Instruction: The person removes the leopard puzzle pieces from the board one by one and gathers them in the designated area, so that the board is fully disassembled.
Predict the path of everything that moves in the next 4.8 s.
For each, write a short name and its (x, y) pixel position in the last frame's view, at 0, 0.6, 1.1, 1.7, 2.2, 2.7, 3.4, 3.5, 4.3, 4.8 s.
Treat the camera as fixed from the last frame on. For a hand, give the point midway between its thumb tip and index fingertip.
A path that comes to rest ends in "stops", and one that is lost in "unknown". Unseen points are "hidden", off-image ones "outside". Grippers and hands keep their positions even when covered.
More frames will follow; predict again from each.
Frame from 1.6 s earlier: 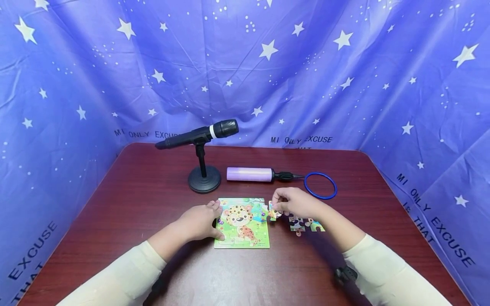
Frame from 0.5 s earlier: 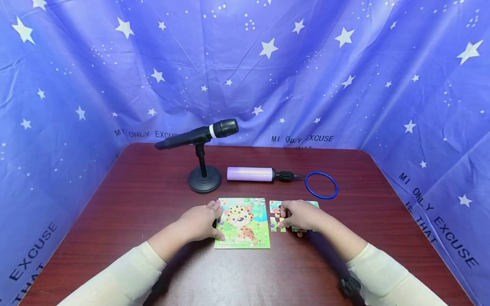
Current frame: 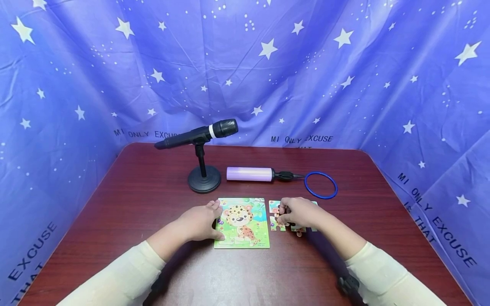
green corner jigsaw piece with leopard tail: (259, 237) (259, 237) (259, 237) (257, 235) (259, 234) (277, 228) (317, 244) (318, 244) stops
left hand: (226, 224) (241, 236) (241, 248) stops
right hand: (284, 219) (264, 224) (261, 236) (260, 234) (262, 227) (284, 219) (320, 232) (323, 232) (329, 250) (332, 249)

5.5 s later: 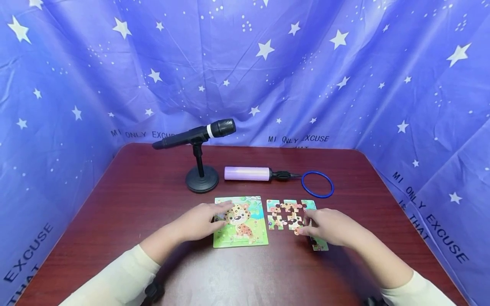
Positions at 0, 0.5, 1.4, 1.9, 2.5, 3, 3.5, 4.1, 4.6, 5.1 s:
jigsaw piece with leopard body: (241, 235) (241, 235) (240, 234) (238, 232) (264, 226) (290, 234) (297, 240) stops
right hand: (306, 231) (261, 219) (247, 236) (246, 232) (272, 221) (298, 227) (304, 233) (311, 243) stops

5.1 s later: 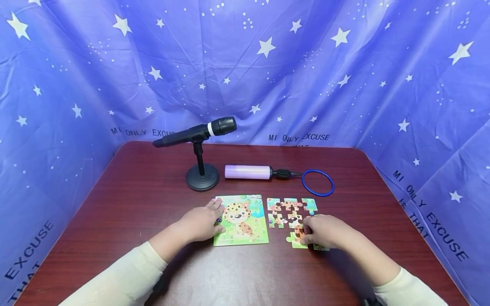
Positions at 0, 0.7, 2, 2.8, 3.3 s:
green grass corner jigsaw piece: (227, 235) (227, 235) (233, 229) (274, 228) (279, 238)
right hand: (309, 241) (247, 229) (240, 225) (282, 223) (287, 232)

